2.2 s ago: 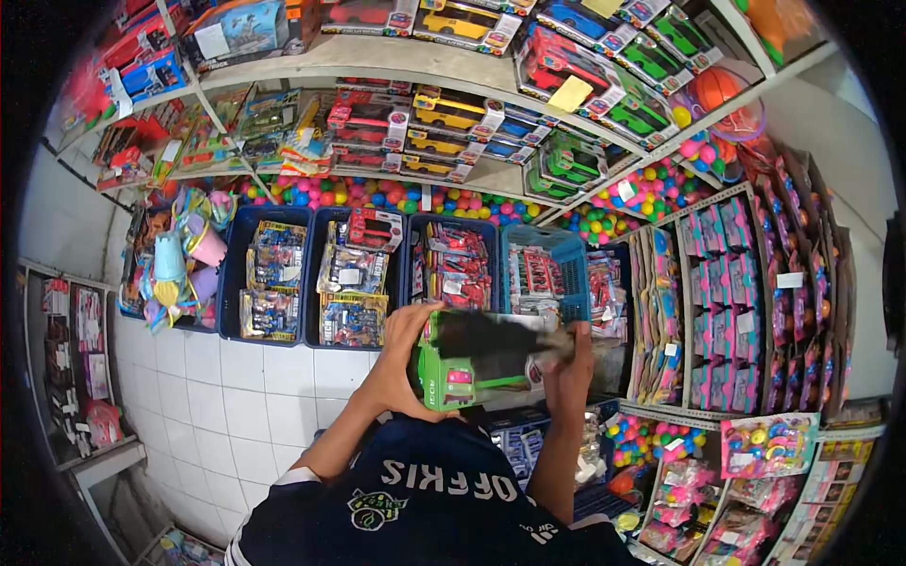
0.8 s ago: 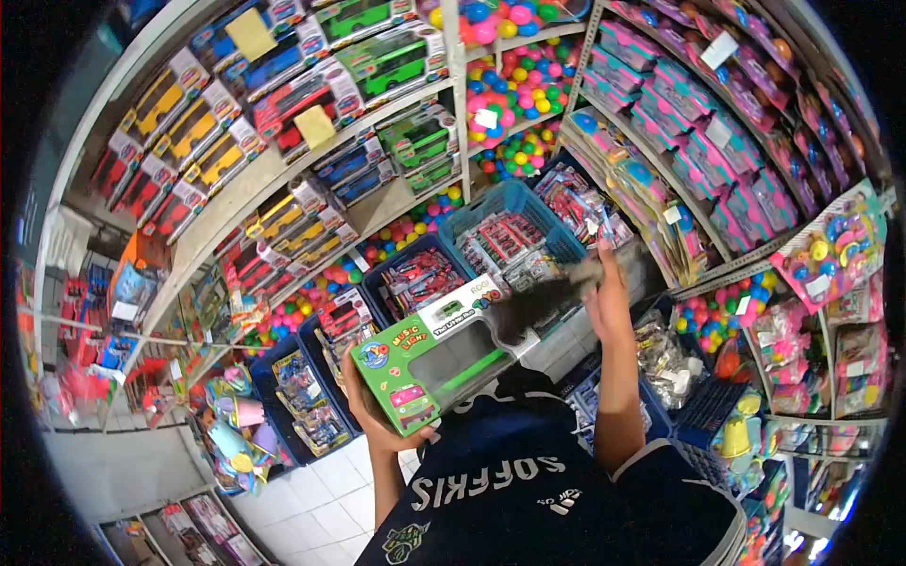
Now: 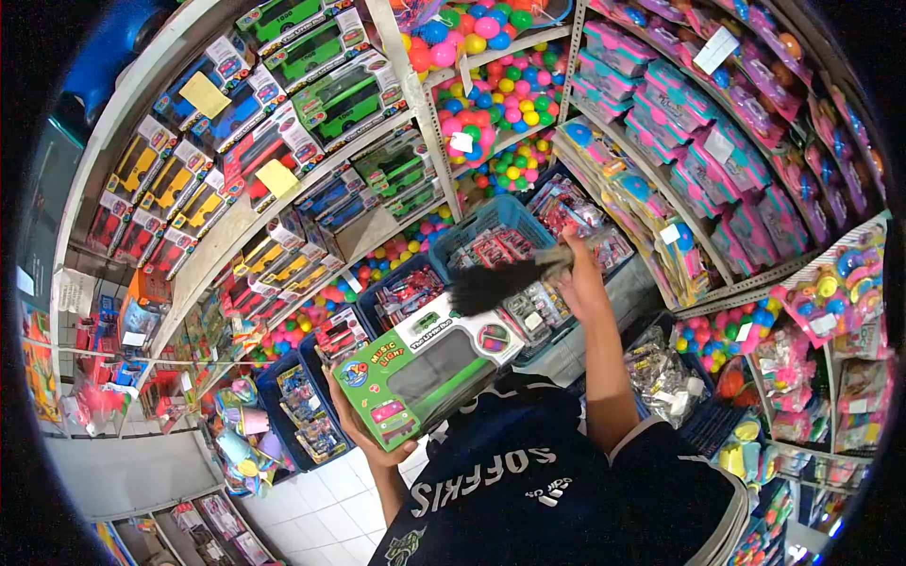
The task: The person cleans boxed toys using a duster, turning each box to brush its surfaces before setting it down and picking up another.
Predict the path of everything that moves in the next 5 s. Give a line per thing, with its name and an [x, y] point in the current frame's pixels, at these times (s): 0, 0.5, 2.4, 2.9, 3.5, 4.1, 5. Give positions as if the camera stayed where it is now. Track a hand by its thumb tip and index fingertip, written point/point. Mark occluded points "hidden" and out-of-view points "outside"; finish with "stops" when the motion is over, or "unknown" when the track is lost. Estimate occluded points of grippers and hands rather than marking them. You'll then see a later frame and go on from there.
green toy bus box: [428, 368] [440, 337] hidden [394, 362] [381, 413] [383, 451] [352, 457]
black feather duster: [512, 277] [537, 267] hidden [531, 352] [447, 388] [393, 405] [443, 399]
left hand: [413, 443]/[334, 369] [422, 414]/[340, 349] unknown
right hand: [571, 231]/[562, 248] [585, 209]/[579, 226] unknown

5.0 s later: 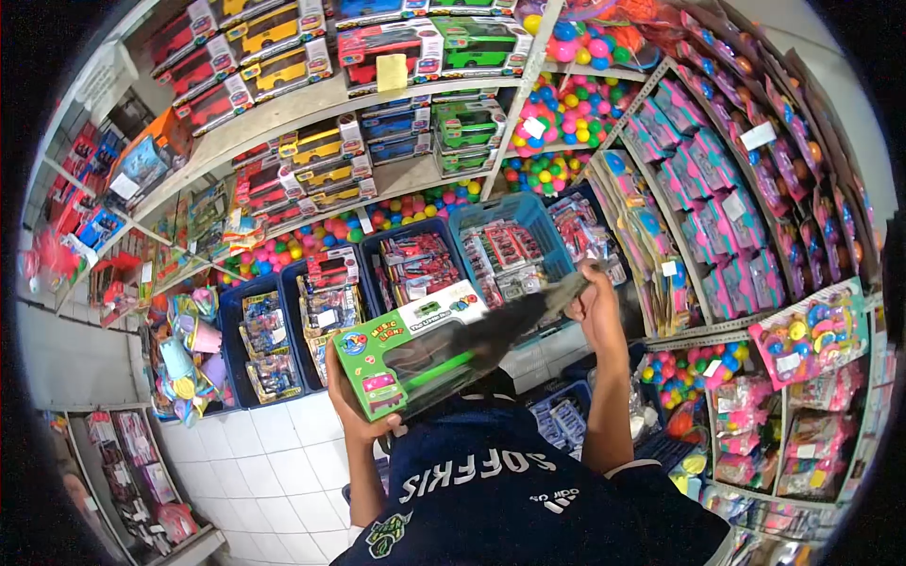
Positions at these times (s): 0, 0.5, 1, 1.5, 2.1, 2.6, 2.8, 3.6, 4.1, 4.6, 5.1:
green toy bus box: [415, 357] [430, 357] [416, 346] [414, 345] [428, 330] [426, 327] [425, 332] [440, 311] [492, 286] [592, 271] [643, 268]
black feather duster: [512, 320] [550, 323] [542, 332] [521, 328] [465, 378] [453, 370] [508, 319] [505, 325] [559, 283] [631, 245] [640, 240]
left hand: [401, 415]/[332, 336] [382, 391]/[350, 332] [350, 368]/[357, 344] [354, 363]/[365, 350] [366, 353]/[375, 342] [369, 350]/[374, 340] [367, 352]/[373, 340] [386, 330]/[379, 314] [452, 293]/[430, 276] [583, 271]/[532, 238] [638, 301]/[597, 237]
right hand: [592, 265]/[582, 268] [622, 285]/[610, 291] [616, 286]/[603, 286] [590, 286]/[580, 290] [517, 316]/[510, 314] [521, 309]/[517, 310] [574, 287]/[566, 292] [575, 284]/[569, 286] [630, 264]/[620, 268] [684, 247]/[673, 251] [683, 224]/[675, 227]

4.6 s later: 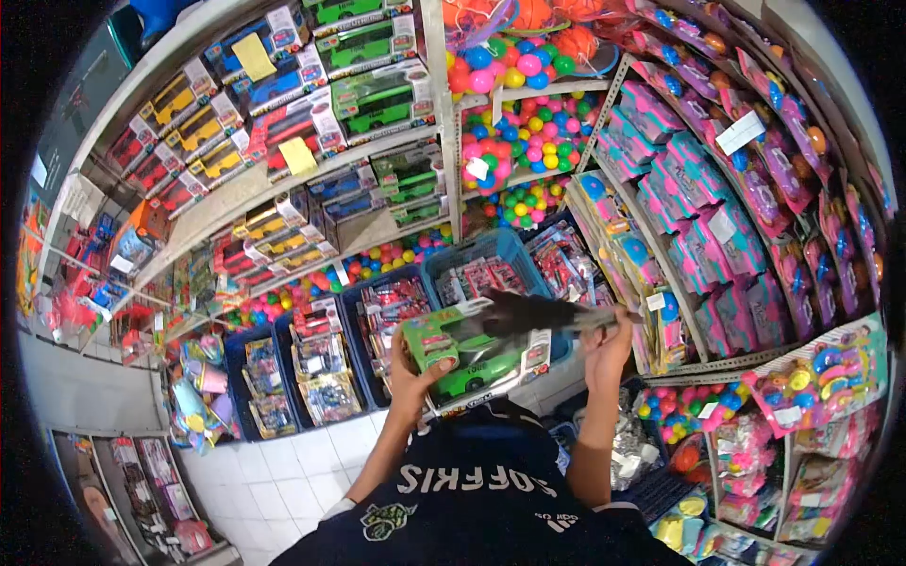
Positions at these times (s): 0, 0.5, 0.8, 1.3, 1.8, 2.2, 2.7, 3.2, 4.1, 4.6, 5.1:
green toy bus box: [474, 357] [547, 347] [552, 345] [575, 348] [576, 343] [549, 338] [490, 352] [381, 384] [287, 420] [272, 437] [264, 440]
black feather duster: [545, 314] [554, 308] [547, 324] [563, 319] [574, 325] [545, 332] [505, 314] [438, 369] [364, 390] [319, 410] [321, 333]
left hand: [448, 363]/[412, 322] [535, 388]/[482, 318] [548, 391]/[503, 317] [567, 390]/[531, 314] [567, 390]/[530, 314] [549, 388]/[501, 316] [493, 401]/[437, 332] [393, 425]/[332, 369] [309, 453]/[255, 405] [296, 465]/[243, 429] [284, 470]/[231, 427]
right hand: [618, 310]/[606, 314] [618, 280]/[609, 284] [608, 276]/[600, 282] [622, 284]/[611, 294] [621, 280]/[612, 290] [595, 272]/[588, 283] [555, 270]/[549, 282] [450, 287]/[450, 299] [366, 317]/[370, 329] [305, 335]/[314, 344] [363, 323]/[350, 333]

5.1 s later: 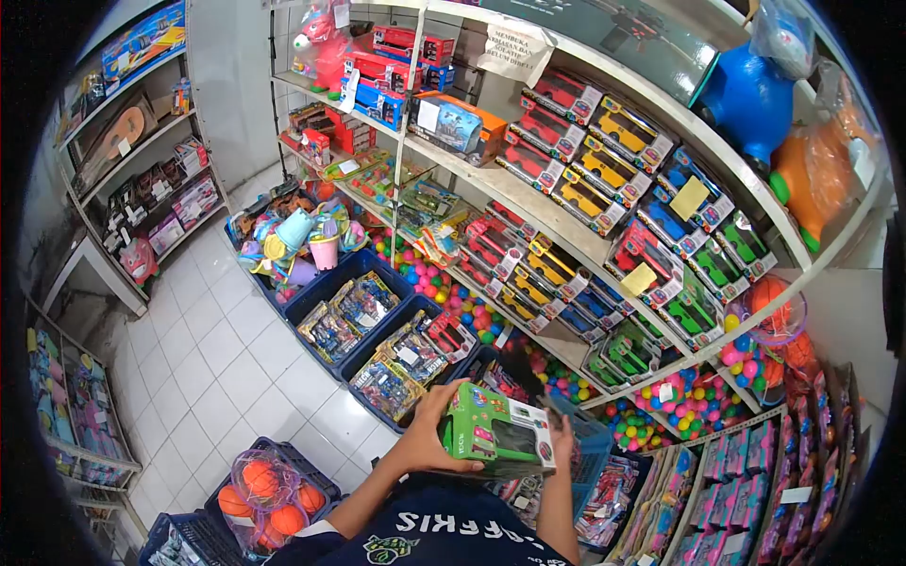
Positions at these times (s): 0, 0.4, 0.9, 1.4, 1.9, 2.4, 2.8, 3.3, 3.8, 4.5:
green toy bus box: [501, 430] [528, 449] [557, 450] [543, 427] [522, 424] [539, 451] [563, 472] [613, 515] [646, 557] [666, 541]
black feather duster: [529, 385] [505, 382] [522, 397] [542, 415] [565, 435] [566, 472] [584, 455] [607, 541] [652, 551] [648, 542]
left hand: [482, 463]/[466, 382] [538, 484]/[542, 383] [523, 447]/[524, 399] [522, 461]/[498, 382] [511, 462]/[484, 380] [518, 491]/[514, 406] [538, 504]/[543, 423] [585, 543]/[612, 469] outside/[663, 513] outside/[666, 510]
right hand: [568, 416]/[550, 410] [537, 438]/[520, 430] [548, 451]/[542, 439] [588, 444]/[577, 434] [644, 446]/[632, 441] [642, 452]/[630, 452] [651, 464]/[642, 466] [665, 531]/[657, 530] outside [695, 529]/[686, 530]

